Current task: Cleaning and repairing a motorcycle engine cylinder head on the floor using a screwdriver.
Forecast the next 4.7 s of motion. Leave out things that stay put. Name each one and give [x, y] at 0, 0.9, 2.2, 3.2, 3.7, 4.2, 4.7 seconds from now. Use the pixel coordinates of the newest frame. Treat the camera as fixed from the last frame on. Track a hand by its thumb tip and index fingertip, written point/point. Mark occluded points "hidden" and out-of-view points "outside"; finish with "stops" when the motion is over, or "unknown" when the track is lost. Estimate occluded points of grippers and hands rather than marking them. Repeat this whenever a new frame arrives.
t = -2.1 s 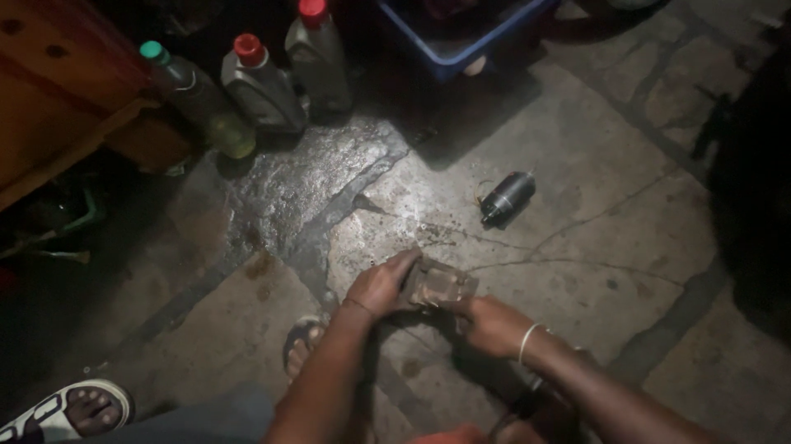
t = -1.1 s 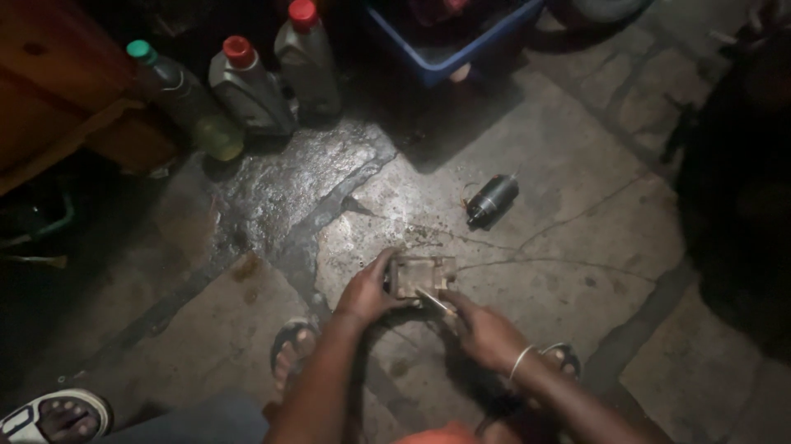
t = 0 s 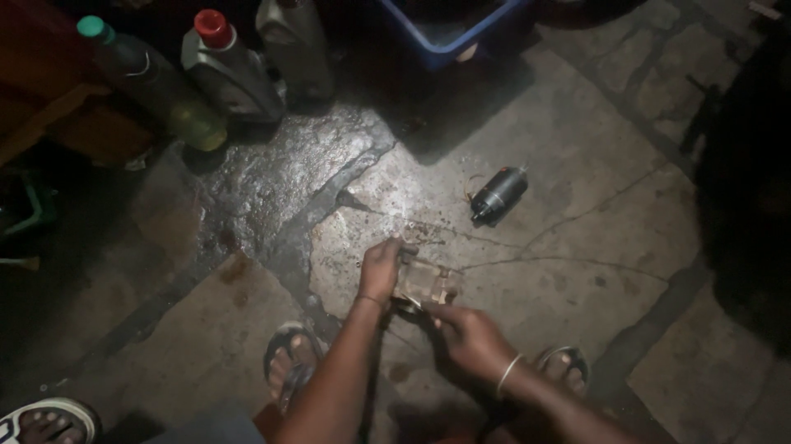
metal engine cylinder head: [425, 282] [427, 279] [436, 276] [439, 272] [434, 271] [429, 273] [424, 273]
long screwdriver with green handle and yellow shaft: [423, 310] [422, 314] [419, 279] [445, 279] [416, 288] [416, 298] [410, 285]
left hand: [397, 237]/[413, 251] [390, 246]/[398, 250] [390, 245]/[402, 254] [396, 251]/[402, 258] [387, 254]/[401, 257] [379, 257]/[395, 258] [376, 255]/[393, 258]
right hand: [440, 327]/[425, 302] [434, 335]/[422, 312] [426, 320]/[424, 284] [452, 330]/[447, 286] [432, 329]/[421, 295] [428, 320]/[419, 293] [433, 334]/[418, 291]

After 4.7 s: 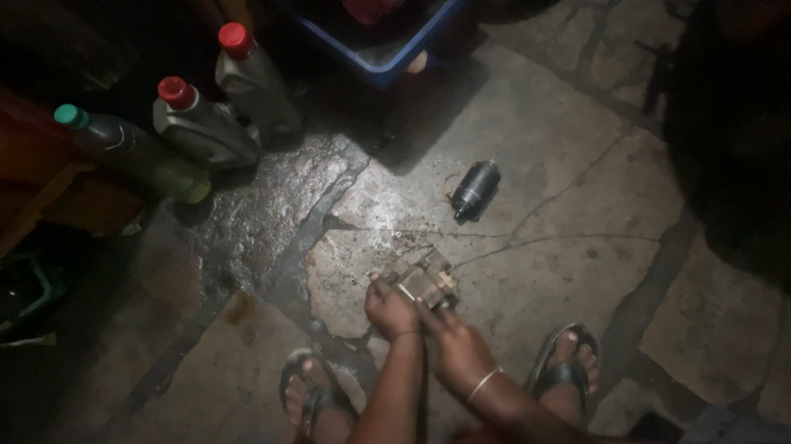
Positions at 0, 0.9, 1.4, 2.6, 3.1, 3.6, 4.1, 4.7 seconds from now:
long screwdriver with green handle and yellow shaft: [412, 297] [414, 294] [420, 290] [429, 310] [426, 308] [425, 295] [437, 285] [434, 298]
left hand: [375, 275]/[393, 274] [376, 271]/[395, 270] [382, 269]/[396, 272] [382, 268]/[398, 270] [382, 267]/[400, 270] stops
right hand: [443, 340]/[420, 302] [443, 339]/[425, 297] [445, 331]/[428, 297] [438, 318]/[430, 297] [436, 320]/[427, 301] [442, 324]/[436, 295] [453, 315]/[445, 291] [448, 321]/[440, 299]

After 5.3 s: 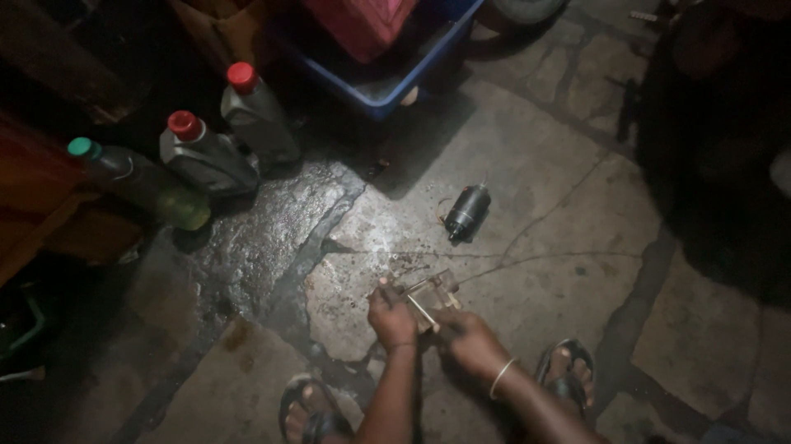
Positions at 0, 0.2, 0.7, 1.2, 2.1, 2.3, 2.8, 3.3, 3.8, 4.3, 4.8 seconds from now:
metal engine cylinder head: [430, 300] [429, 298] [427, 298] [429, 295] [443, 288] [444, 288] [448, 290] [448, 291] [439, 294] stops
long screwdriver with green handle and yellow shaft: [430, 319] [462, 376] [424, 319] [460, 401] [466, 379] [463, 374] [472, 305] [463, 303] [445, 313] [464, 306] [460, 297]
left hand: [384, 282]/[394, 286] [382, 280]/[388, 285] [381, 279]/[391, 284] [384, 276]/[389, 280] [429, 279]/[421, 278] [436, 282]/[424, 278] [433, 279]/[425, 274] [432, 277]/[423, 273] [417, 272]/[415, 273] stops
right hand: [439, 326]/[425, 309] [437, 326]/[426, 311] [439, 336]/[427, 322] [431, 319]/[419, 304] [454, 312]/[449, 301] [455, 310]/[450, 311] [476, 309]/[470, 301] [470, 305]/[461, 299] [459, 319]/[456, 304] [462, 326]/[464, 310] [460, 319]/[459, 306]

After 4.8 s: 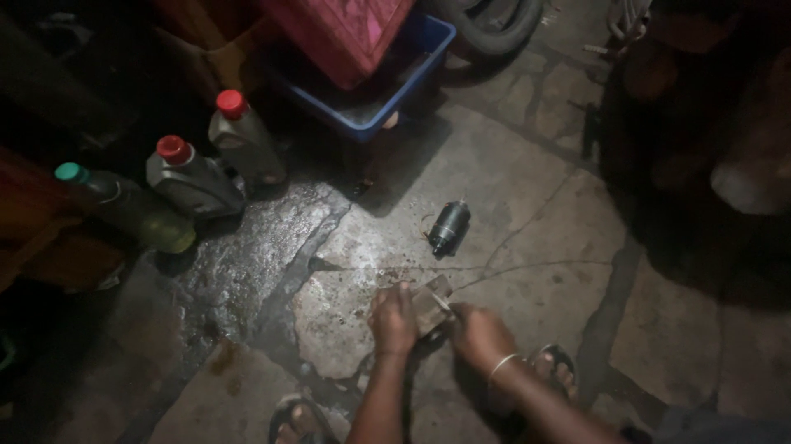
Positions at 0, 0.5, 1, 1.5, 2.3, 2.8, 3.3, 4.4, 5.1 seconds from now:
long screwdriver with green handle and yellow shaft: [446, 307] [431, 317] [423, 325] [476, 363] [422, 330] [421, 340] [475, 402] [409, 313] [422, 302]
left hand: [403, 287]/[402, 290] [393, 287]/[394, 291] [386, 287]/[401, 297] [390, 289]/[400, 303] [387, 290]/[402, 299] [385, 291]/[400, 300] [385, 291]/[401, 301] [382, 289]/[399, 299] [388, 285]/[401, 293]
right hand: [447, 329]/[445, 316] [447, 335]/[437, 319] [444, 344]/[430, 329] [461, 285]/[454, 290] [437, 349]/[422, 319] [430, 355]/[416, 324] [431, 336]/[426, 330] [430, 352]/[414, 316] [447, 332]/[431, 313]

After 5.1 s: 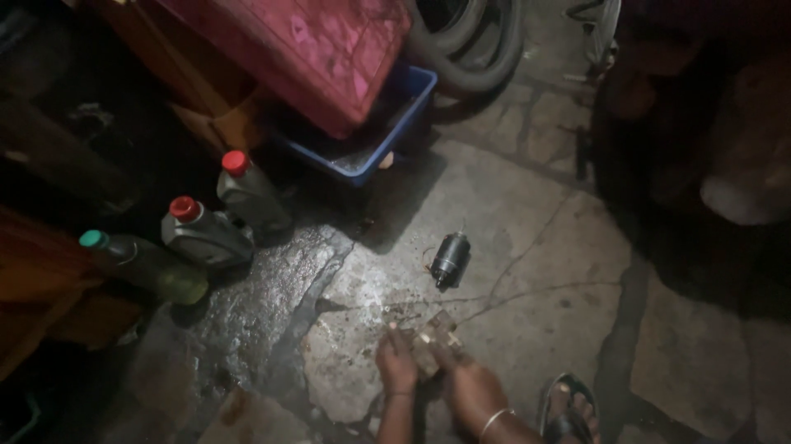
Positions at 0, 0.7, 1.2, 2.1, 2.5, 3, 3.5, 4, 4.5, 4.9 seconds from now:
long screwdriver with green handle and yellow shaft: [428, 340] [428, 348] [433, 340] [435, 342] [430, 348] [444, 334] [441, 338] [445, 342] stops
right hand: [455, 370]/[438, 351] [460, 376]/[438, 352] [460, 367]/[443, 345] [462, 375]/[446, 349] [457, 372]/[443, 354] [463, 361]/[450, 339] [461, 365]/[449, 349] [463, 387]/[447, 351] [457, 374]/[452, 361] [461, 377]/[448, 359]

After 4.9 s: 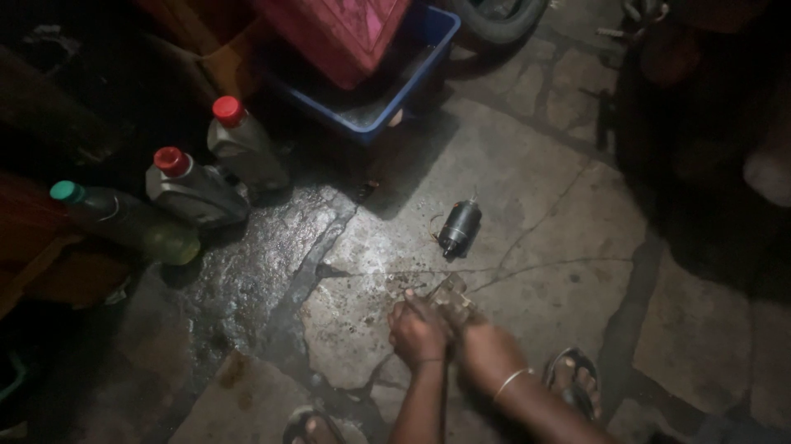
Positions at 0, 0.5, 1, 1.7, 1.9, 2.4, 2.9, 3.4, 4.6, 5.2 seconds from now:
long screwdriver with green handle and yellow shaft: [450, 313] [448, 304] [442, 303] [540, 380] [540, 377] [540, 383] [542, 379] [435, 319] [467, 329] [492, 313]
left hand: [412, 293]/[418, 307] [412, 292]/[415, 303] [410, 293]/[414, 304] [409, 290]/[411, 300] [407, 290]/[412, 299] [408, 291]/[410, 300] [408, 291]/[410, 302] [408, 291]/[413, 304] [413, 296]/[412, 302] [435, 300]/[427, 288]
right hand: [467, 346]/[454, 328] [469, 340]/[455, 308] [467, 335]/[451, 309] [480, 340]/[457, 306] [480, 339]/[456, 306] [477, 337]/[462, 310] [474, 334]/[463, 311] [469, 351]/[454, 327] [478, 352]/[465, 334] [512, 345]/[489, 309]

